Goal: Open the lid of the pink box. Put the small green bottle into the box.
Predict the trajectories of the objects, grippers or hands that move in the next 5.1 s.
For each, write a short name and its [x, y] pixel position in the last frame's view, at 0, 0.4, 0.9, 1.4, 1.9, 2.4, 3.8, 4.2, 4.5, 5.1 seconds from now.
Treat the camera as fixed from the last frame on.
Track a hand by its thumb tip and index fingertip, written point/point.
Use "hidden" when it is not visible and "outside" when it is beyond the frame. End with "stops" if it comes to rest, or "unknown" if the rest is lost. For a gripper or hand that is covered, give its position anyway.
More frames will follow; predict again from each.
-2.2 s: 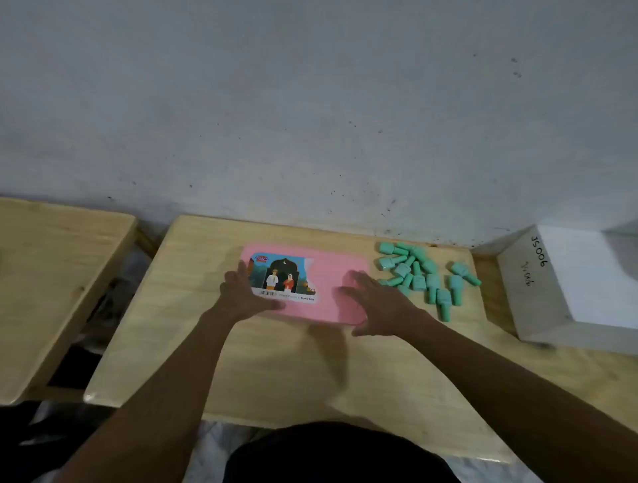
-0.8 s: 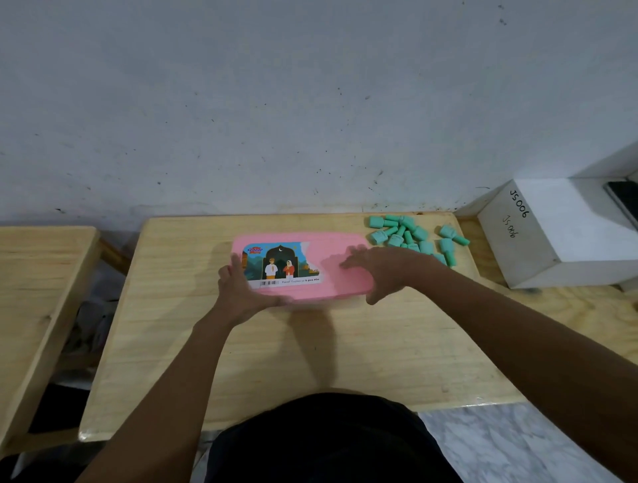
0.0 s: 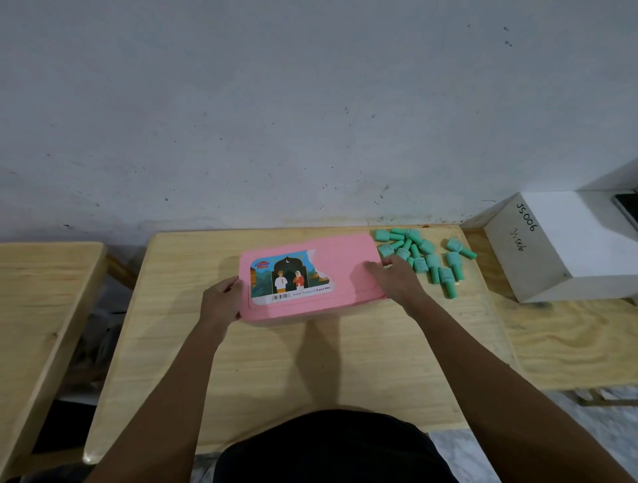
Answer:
pink lid with picture label: [313, 277] [311, 270] [313, 271] [315, 262] [304, 256] [268, 228] [213, 305] stops
slim gold carton: hidden hidden hidden hidden [326, 291] [326, 291] [326, 291] [326, 291] [326, 291] [303, 288]
left hand: [241, 285]/[250, 278] [242, 283]/[248, 278] [244, 279]/[246, 275] [268, 261]/[257, 260] [279, 292]/[285, 265] [236, 250]/[248, 247] [233, 316]/[203, 299] [232, 311]/[202, 293] [249, 275]/[243, 275] [247, 281]/[245, 277]
right hand: [367, 259]/[375, 264] [363, 254]/[371, 252] [365, 254]/[371, 248] [371, 236]/[363, 237] [358, 233]/[352, 234] [316, 243]/[319, 236] [357, 287]/[381, 254] [372, 292]/[381, 253] [337, 276]/[342, 255] [305, 293]/[300, 296]

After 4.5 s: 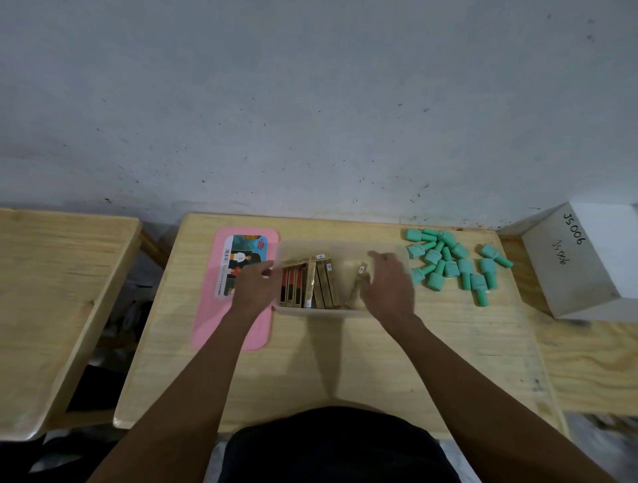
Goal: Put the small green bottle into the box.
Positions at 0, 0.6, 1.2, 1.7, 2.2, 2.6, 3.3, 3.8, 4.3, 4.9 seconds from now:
slim gold carton: [357, 285] [330, 281] [336, 282] stops
small green bottle: [437, 278] [437, 278] [437, 278] [437, 278] [437, 270] [448, 264] [418, 254] [377, 254] [369, 261] [374, 264]
small green bottle: [480, 288] [480, 288] [480, 288] [480, 288] [481, 286] [490, 285] [467, 262] [416, 256] [392, 262] [392, 259]
left hand: [279, 264]/[273, 263] [276, 269]/[273, 265] [339, 247]/[340, 241] [455, 287]/[438, 272] [446, 274]/[429, 272] [456, 268]/[448, 268] [423, 243]/[417, 249] [381, 243]/[382, 246] [369, 263]/[373, 257] [372, 263]/[378, 260]
right hand: [367, 273]/[373, 252] [332, 287]/[327, 289] [442, 287]/[436, 278] [486, 300]/[490, 291] [485, 290]/[484, 296] [500, 286]/[497, 284] [477, 259]/[471, 255] [427, 251]/[425, 239] [394, 255]/[389, 250] [402, 256]/[401, 246]

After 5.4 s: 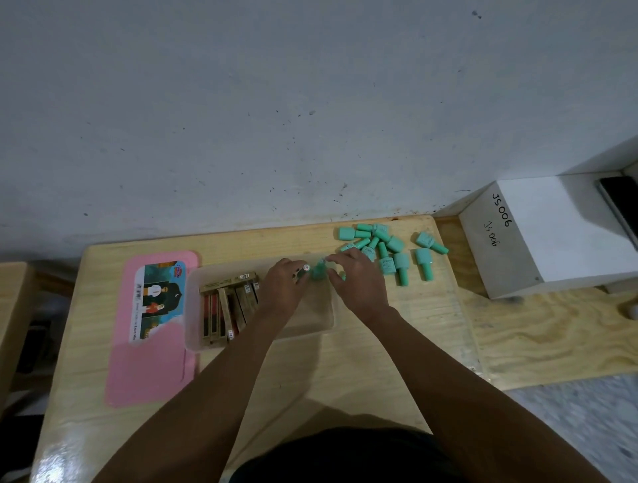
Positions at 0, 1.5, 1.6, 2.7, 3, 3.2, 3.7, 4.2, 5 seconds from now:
small green bottle: [387, 262] [387, 262] [387, 262] [391, 251] [374, 264] [336, 272] [289, 292] [296, 286] [306, 275]
small green bottle: [424, 262] [424, 262] [424, 262] [424, 266] [406, 268] [378, 272] [323, 279] stops
left hand: [308, 272]/[307, 264] [380, 274]/[376, 267] [395, 277]/[390, 264] [393, 261]/[390, 264] [379, 256]/[377, 255] [339, 266]/[333, 267] [292, 293]/[284, 291] [302, 289]/[296, 284] [310, 277]/[306, 276]
right hand: [331, 268]/[328, 257] [415, 281]/[415, 275] [421, 279]/[422, 274] [437, 261]/[433, 267] [423, 258]/[416, 268] [393, 261]/[388, 269] [323, 277]/[327, 272] [320, 276]/[327, 264] [335, 283]/[336, 267]

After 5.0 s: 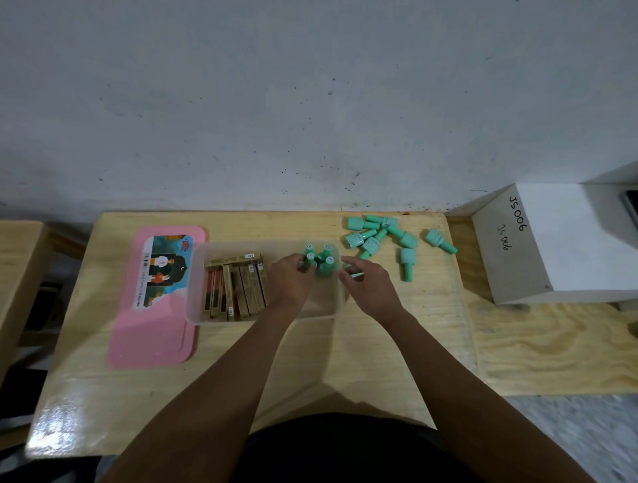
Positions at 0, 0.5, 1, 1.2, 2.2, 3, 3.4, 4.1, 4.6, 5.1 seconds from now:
small green bottle: [408, 262] [408, 262] [408, 262] [412, 266] [406, 258] [308, 270] [301, 276] [307, 277] [312, 271] [310, 271]
small green bottle: [439, 240] [439, 240] [439, 240] [439, 240] [437, 246] [355, 270] [329, 276] stops
left hand: [314, 263]/[310, 261] [307, 262]/[300, 250] [419, 270]/[421, 248] [400, 265]/[420, 248] [411, 254]/[417, 256] [310, 264]/[307, 262] [303, 277]/[301, 271] [308, 282]/[310, 276] [314, 275]/[312, 267] [313, 276]/[309, 269]
right hand: [338, 270]/[341, 256] [373, 258]/[373, 249] [448, 255]/[448, 246] [447, 254]/[446, 239] [446, 246]/[444, 240] [364, 264]/[361, 245] [333, 274]/[327, 260] [333, 277]/[333, 263] [337, 278]/[342, 259] [338, 277]/[342, 258]

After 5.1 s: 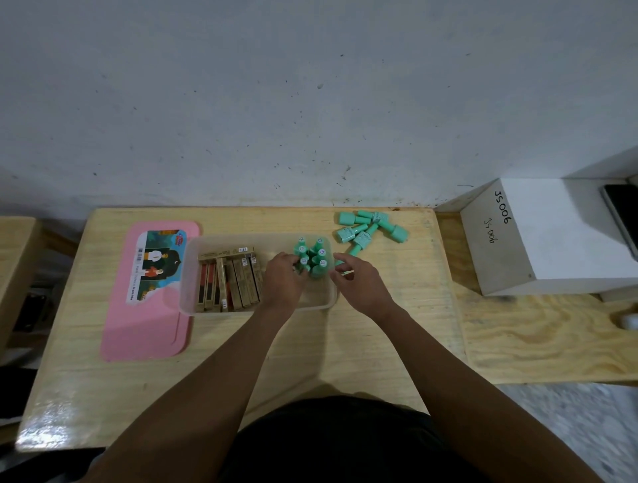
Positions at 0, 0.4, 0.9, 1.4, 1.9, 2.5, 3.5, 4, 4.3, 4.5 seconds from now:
small green bottle: [364, 238] [364, 238] [364, 238] [373, 232] [375, 227] [324, 249] [300, 276] stops
small green bottle: [396, 232] [396, 232] [396, 232] [395, 232] [415, 231] [354, 258] [319, 274] stops
left hand: [306, 269]/[302, 262] [305, 271]/[297, 257] [373, 238]/[367, 226] [376, 232]/[363, 228] [380, 228]/[371, 229] [327, 241]/[320, 240] [302, 281]/[300, 279] [306, 279]/[305, 279] stops
right hand: [330, 269]/[334, 251] [350, 263]/[347, 255] [414, 242]/[410, 238] [395, 237]/[396, 223] [409, 232]/[413, 224] [355, 257]/[358, 248] [322, 275]/[323, 262] stops

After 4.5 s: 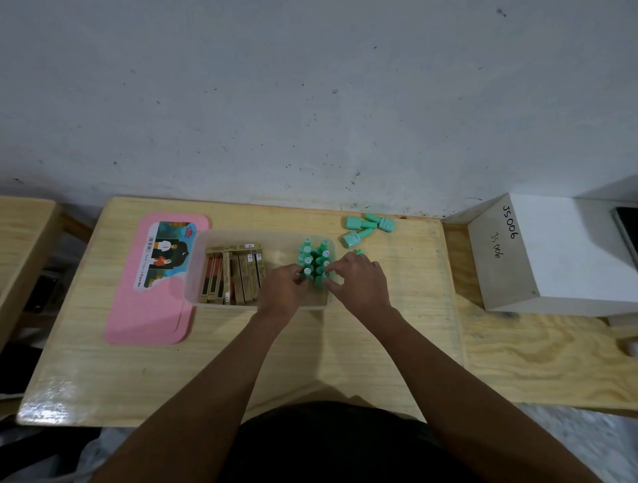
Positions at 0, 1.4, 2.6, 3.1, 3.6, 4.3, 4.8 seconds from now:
small green bottle: [354, 238] [361, 233] [338, 242] [311, 265] [299, 276] [302, 285] [307, 282]
small green bottle: [383, 223] [379, 221] [379, 243] [345, 269] [323, 287] stops
left hand: [307, 278]/[307, 274] [363, 233]/[352, 229] [342, 234]/[336, 230] [314, 258]/[310, 253] [300, 277]/[295, 272] [305, 294]/[303, 286] [312, 287]/[309, 282]
right hand: [325, 275]/[327, 264] [386, 222]/[382, 215] [384, 235]/[381, 239] [344, 268]/[347, 266] [324, 292]/[327, 281] [326, 281]/[328, 271] [335, 286]/[337, 280]

